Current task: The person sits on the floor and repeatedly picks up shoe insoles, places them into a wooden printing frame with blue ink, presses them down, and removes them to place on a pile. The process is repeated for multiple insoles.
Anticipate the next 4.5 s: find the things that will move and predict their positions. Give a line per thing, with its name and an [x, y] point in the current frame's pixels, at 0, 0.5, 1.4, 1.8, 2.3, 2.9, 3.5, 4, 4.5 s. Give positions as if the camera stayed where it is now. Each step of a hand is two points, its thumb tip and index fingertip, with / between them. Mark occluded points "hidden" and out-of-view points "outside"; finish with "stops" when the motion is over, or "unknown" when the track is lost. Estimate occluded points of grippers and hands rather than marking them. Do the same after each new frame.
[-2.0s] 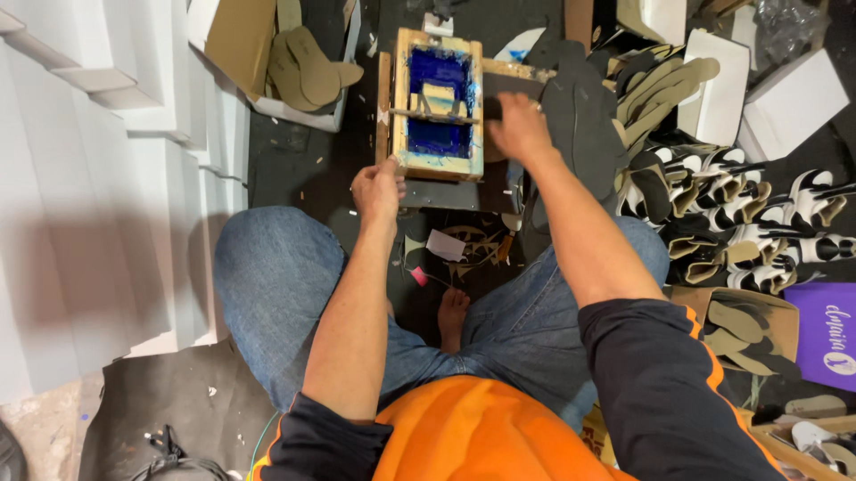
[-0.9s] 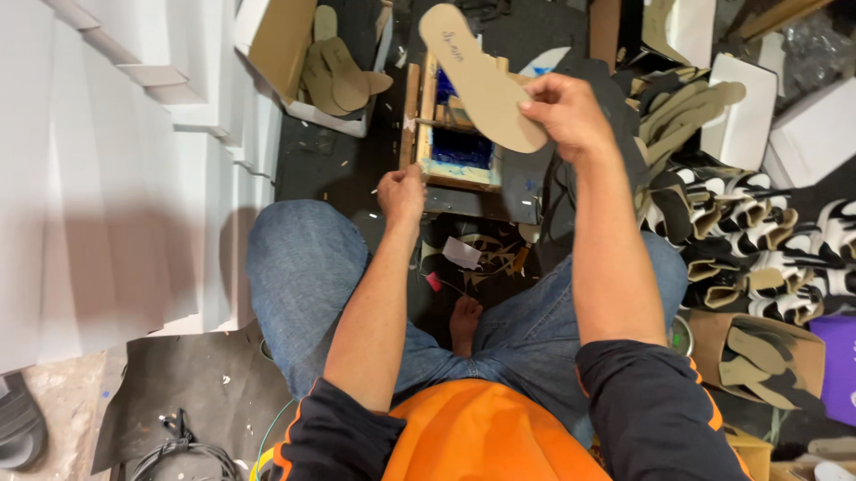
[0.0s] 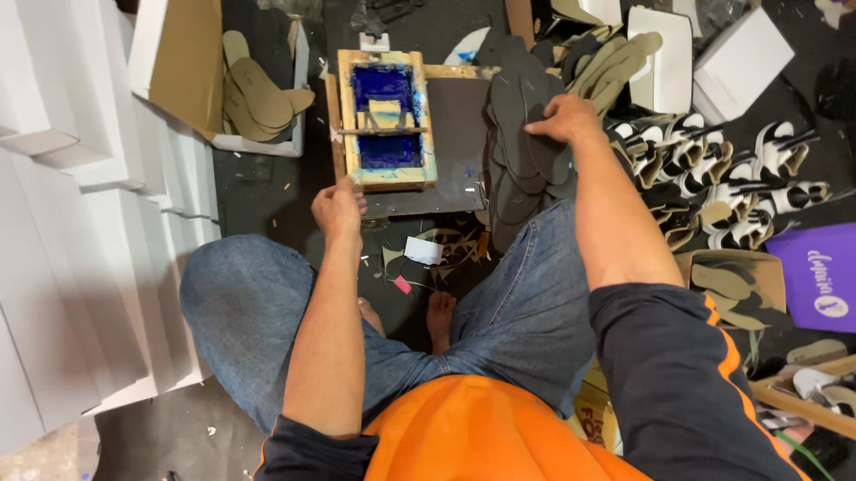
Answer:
tan insole with dark underside: [546, 123] [549, 120] [476, 131] [455, 150] [454, 156] [448, 157] [447, 158] [454, 155] [454, 155]
left hand: [351, 182]/[349, 187] [350, 180]/[350, 188] [343, 169]/[345, 179] [344, 160]/[345, 171] [344, 157]/[348, 169] [344, 159]/[347, 170] [344, 160]/[348, 171] [348, 179]/[350, 182] [360, 191]/[361, 203]
right hand: [528, 130]/[546, 116] [541, 121]/[553, 116] [515, 125]/[490, 121] [461, 124]/[445, 125] [463, 130]/[435, 130] [433, 179]/[436, 127] [435, 181]/[432, 128] [460, 98]/[457, 87] [400, 124]/[382, 111]

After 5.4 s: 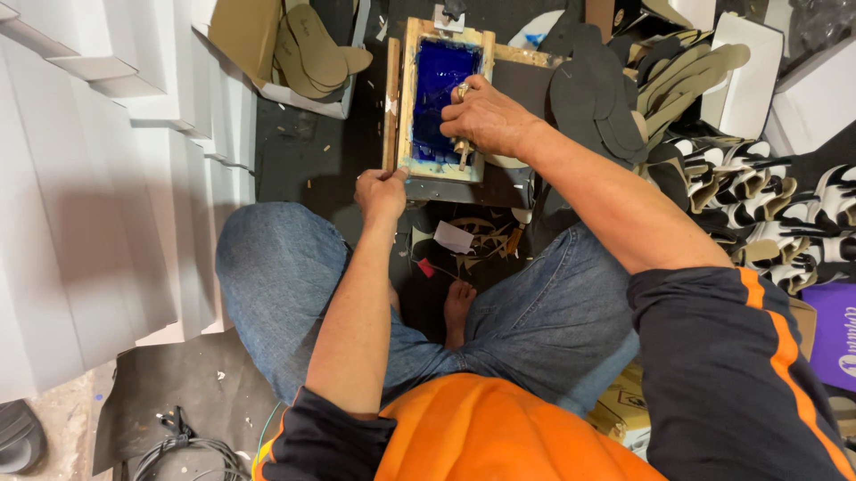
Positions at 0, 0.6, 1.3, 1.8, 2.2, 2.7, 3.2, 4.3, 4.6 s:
wooden screen printing frame: [445, 102] [443, 101] [446, 94] [445, 99] [443, 108] [445, 99] [444, 100] [449, 91] [452, 84]
wooden squeegee: [461, 118] [431, 102] [456, 92] stops
tan insole with dark underside: [503, 158] [503, 158] [507, 148] [529, 68] [421, 33] [314, 46] stops
tan insole with dark underside: hidden hidden hidden hidden hidden hidden [591, 85] [585, 82] [527, 128]
left hand: [405, 167]/[398, 178] [402, 166]/[403, 174] [399, 151]/[395, 160] [396, 156]/[395, 165] [396, 160]/[399, 166] [398, 160]/[399, 168] [395, 160]/[394, 165] [397, 147]/[394, 156] [398, 135]/[393, 149]
right hand: [468, 120]/[460, 139] [465, 105]/[438, 82] [507, 145]/[514, 129] [572, 94]/[575, 87] [462, 65]/[459, 58] [543, 85]/[546, 72] [552, 141]/[594, 102] [591, 109]/[583, 98] [509, 150]/[512, 161]

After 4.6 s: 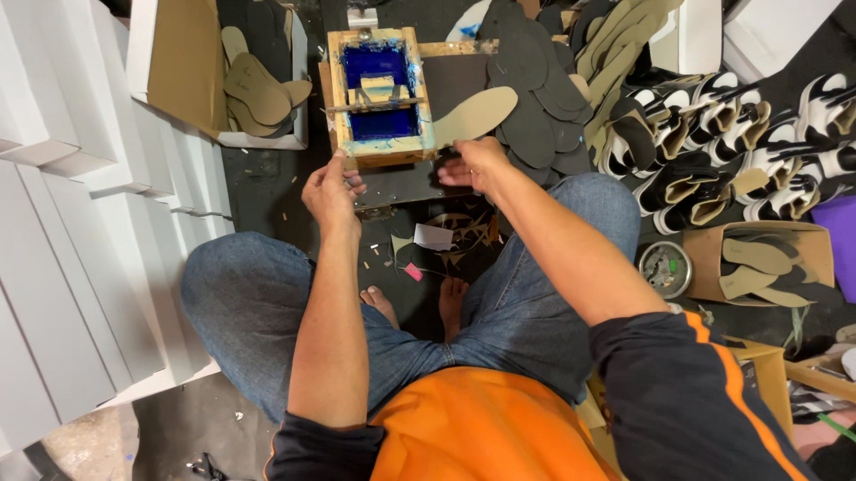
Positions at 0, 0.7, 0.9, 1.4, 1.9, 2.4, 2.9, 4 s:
wooden screen printing frame: [380, 94] [379, 87] [380, 86] [379, 87] [380, 89] [380, 91] [379, 92] [383, 110]
wooden squeegee: [377, 95] [377, 95] [377, 95] [377, 95] [377, 95] [377, 95] [377, 95] [373, 126]
tan insole with dark underside: [468, 118] [451, 128] [446, 131] [443, 130] [443, 130] [442, 130] [442, 130] [407, 136]
left hand: [341, 153]/[342, 167] [339, 144]/[342, 155] [337, 144]/[342, 154] [337, 144]/[341, 156] [338, 146]/[342, 157] [338, 147]/[342, 158] [339, 147]/[343, 159] [359, 181]/[360, 195]
right hand: [454, 142]/[465, 152] [459, 108]/[453, 106] [440, 112]/[435, 109] [452, 115]/[434, 110] [453, 122]/[435, 110] [454, 123]/[433, 109] [444, 110]/[438, 95] [381, 125]/[368, 144]

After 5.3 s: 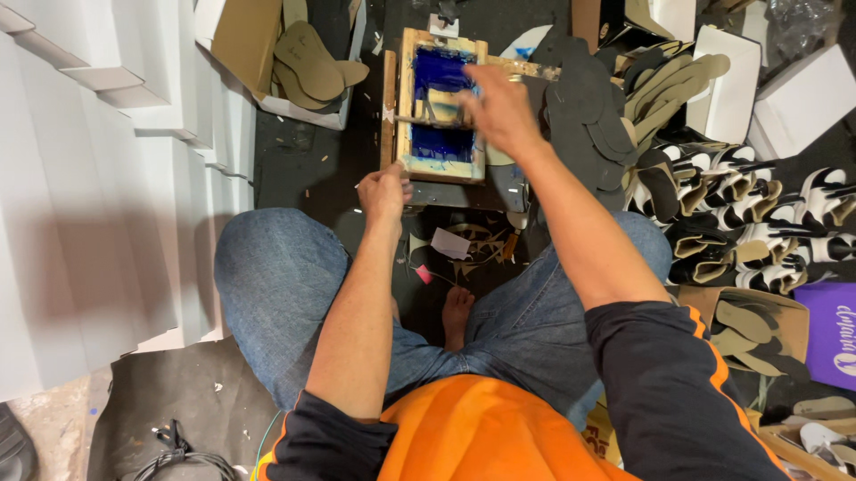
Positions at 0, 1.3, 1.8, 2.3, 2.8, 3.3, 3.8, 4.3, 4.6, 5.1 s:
wooden screen printing frame: [443, 106] [441, 115] [442, 105] [441, 104] [449, 95] [454, 88] [454, 89] [453, 89] [454, 89] [446, 100]
tan insole with dark underside: [496, 154] [389, 43] [311, 65] stops
tan insole with dark underside: hidden hidden hidden [592, 98] [539, 127] [497, 156] [496, 155] [496, 154] [496, 155] [495, 162]
left hand: [401, 163]/[399, 173] [394, 166]/[399, 172] [396, 168]/[395, 173] [395, 164]/[393, 172] [395, 149]/[394, 160] [403, 136]/[401, 145] [401, 136]/[400, 144] [400, 137]/[399, 145] [401, 137]/[401, 146] [397, 156]/[396, 162]
right hand: [458, 95]/[463, 67] [432, 58]/[426, 52] [573, 99]/[571, 90] [540, 161]/[576, 122] [565, 127]/[543, 109] [480, 144]/[486, 121] [476, 144]/[484, 118] [478, 146]/[483, 115] [472, 148]/[483, 119] [530, 90]/[519, 85]

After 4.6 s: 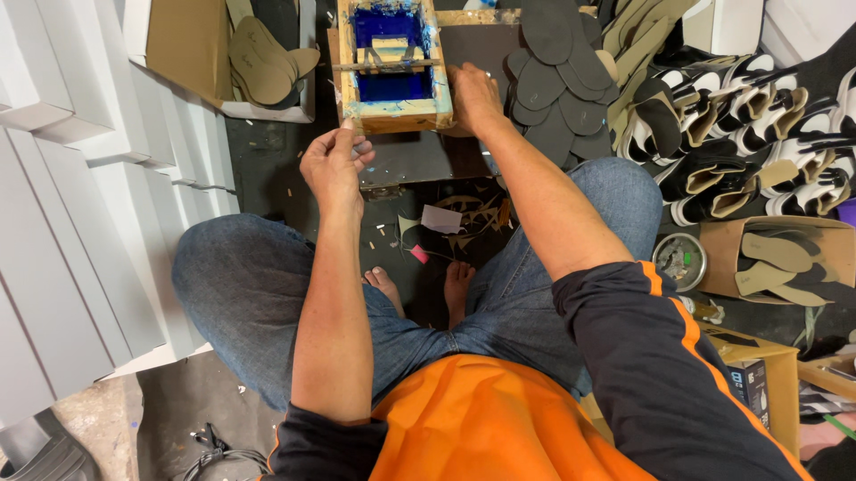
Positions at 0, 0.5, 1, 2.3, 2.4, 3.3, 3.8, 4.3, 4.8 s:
wooden screen printing frame: [393, 59] [392, 72] stops
wooden squeegee: [389, 53] [389, 53] [382, 80] [385, 66] [381, 63] [393, 72] stops
tan insole with dark underside: [457, 120] [457, 128] [457, 128] [457, 128] [457, 128] [487, 90] [440, 32] [262, 60] [262, 60]
left hand: [347, 121]/[352, 131] [353, 142]/[356, 147] [367, 156]/[373, 170] [369, 159]/[376, 173] [368, 157]/[372, 166] [355, 135]/[358, 150] [357, 140]/[359, 153] stops
right hand: [439, 117]/[445, 84] [483, 42]/[470, 39] [407, 85]/[386, 76] [427, 61]/[391, 57] [413, 68]/[385, 62] [522, 69]/[512, 82] [475, 41]/[475, 40] [369, 30]/[366, 17] [566, 71]/[581, 50]

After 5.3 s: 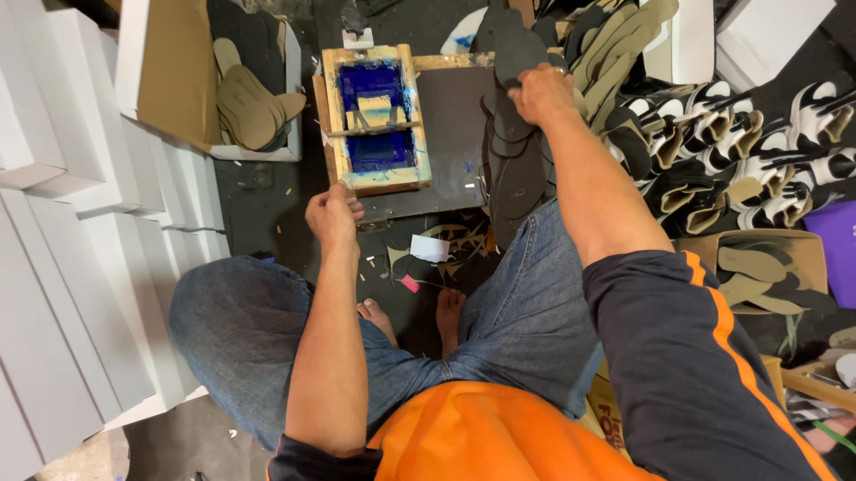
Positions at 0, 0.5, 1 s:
dark gray insole: [519, 56] [440, 105] [439, 111]
right hand: [510, 88]/[522, 81] [467, 150]/[471, 146] [433, 175]/[451, 137]

